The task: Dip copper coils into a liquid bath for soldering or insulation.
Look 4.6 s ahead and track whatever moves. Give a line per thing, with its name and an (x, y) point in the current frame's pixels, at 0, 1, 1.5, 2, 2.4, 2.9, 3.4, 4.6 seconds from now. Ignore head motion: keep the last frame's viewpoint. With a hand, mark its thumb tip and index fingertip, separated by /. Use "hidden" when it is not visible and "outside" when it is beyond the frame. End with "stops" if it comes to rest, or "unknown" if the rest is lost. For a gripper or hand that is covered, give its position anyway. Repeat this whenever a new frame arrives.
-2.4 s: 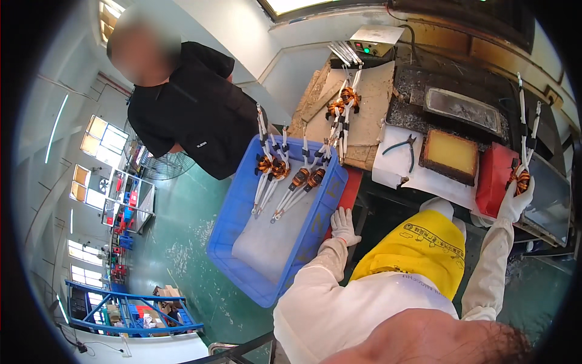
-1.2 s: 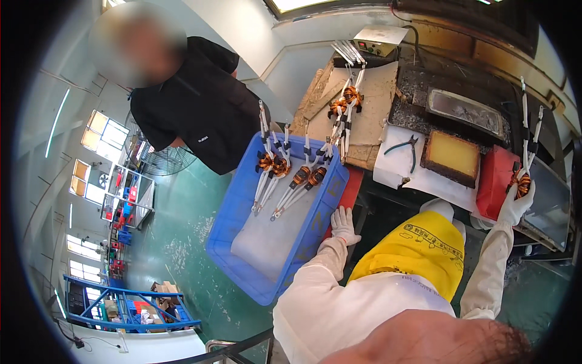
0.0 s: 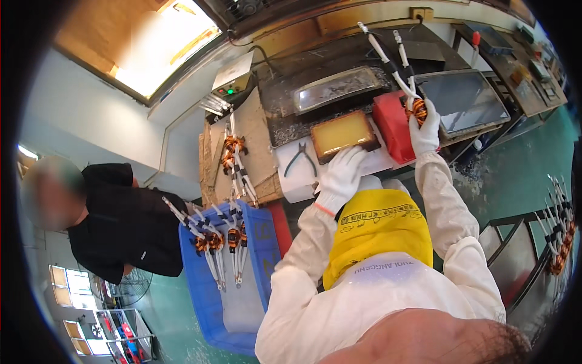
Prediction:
copper coil with white leads: (417, 109) (421, 106) (422, 106) (430, 115) (424, 110) (430, 111) (425, 109) (431, 108)
left hand: (358, 170)/(364, 155) (351, 61)/(335, 31) (404, 131)/(409, 118) (423, 98)/(428, 87) (417, 99)/(420, 87) (414, 113)/(418, 97) (301, 229)/(283, 216) (302, 256)/(294, 243)
right hand: (413, 115)/(427, 100) (416, 109)/(427, 96) (417, 110)/(428, 96) (418, 114)/(426, 98) (419, 113)/(427, 97) (421, 113)/(430, 98) (420, 111)/(431, 98) (426, 110)/(436, 98)

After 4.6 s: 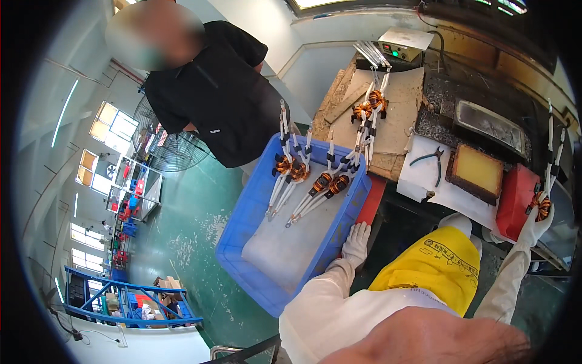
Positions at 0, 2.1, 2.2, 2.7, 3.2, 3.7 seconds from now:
copper coil with white leads: (543, 208) (546, 213) (546, 214) (542, 207) (552, 240) (546, 282)
left hand: (364, 241)/(368, 226) (369, 245)/(371, 238) stops
right hand: (539, 206)/(551, 204) (543, 213)/(551, 208) (544, 212)/(551, 208) (536, 206)/(549, 204) (549, 241)/(559, 234) (545, 287)/(555, 280)

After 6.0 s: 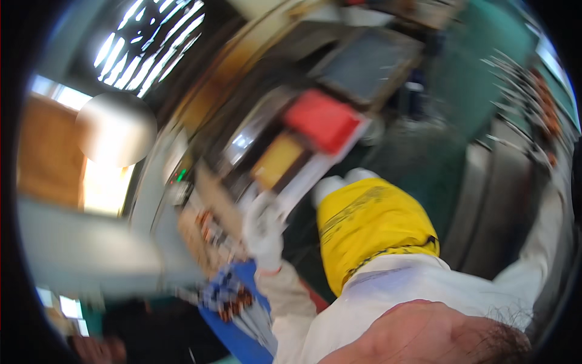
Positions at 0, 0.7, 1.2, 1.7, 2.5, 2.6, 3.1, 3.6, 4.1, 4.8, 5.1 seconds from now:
left hand: (272, 210)/(267, 194) (286, 229)/(281, 220) (290, 232)/(286, 225) (290, 256)/(286, 250) (290, 259)/(287, 254) (281, 250)/(278, 246) (279, 229)/(279, 224) (273, 247)/(273, 242) (271, 227)/(271, 223) (276, 234)/(275, 231) (277, 234)/(278, 230)
right hand: (523, 118)/(523, 107) (346, 87)/(338, 77) unknown

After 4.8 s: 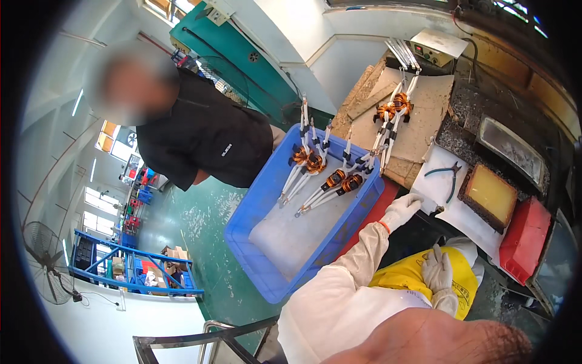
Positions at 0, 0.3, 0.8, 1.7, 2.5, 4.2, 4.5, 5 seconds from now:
copper coil with white leads: (402, 104) (402, 104) (402, 104) (402, 104) (407, 106) (406, 157) stops
left hand: (420, 204)/(421, 199) (421, 206)/(422, 202) (424, 200)/(425, 194) (406, 158)/(393, 145) (394, 157)/(383, 144) (398, 211)/(386, 208) (405, 191)/(392, 188) (404, 179)/(394, 174)

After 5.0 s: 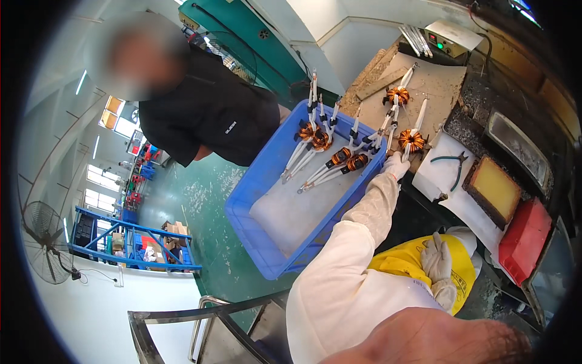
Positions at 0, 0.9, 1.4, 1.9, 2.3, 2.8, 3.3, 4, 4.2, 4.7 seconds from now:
copper coil with white leads: (412, 141) (409, 139) (438, 170) (457, 276) (444, 271) stops
left hand: (409, 162)/(399, 157) (408, 156)/(409, 159) (423, 199)/(424, 187) (447, 261)/(450, 258) (440, 253)/(442, 253) (407, 215)/(414, 217) (403, 210)/(414, 217) (425, 200)/(435, 211) (424, 201)/(432, 209) (423, 198)/(430, 208)
right hand: (447, 241)/(436, 232) (445, 239)/(435, 231) (445, 244)/(435, 239) (458, 284)/(474, 263) (441, 276)/(452, 261) stops

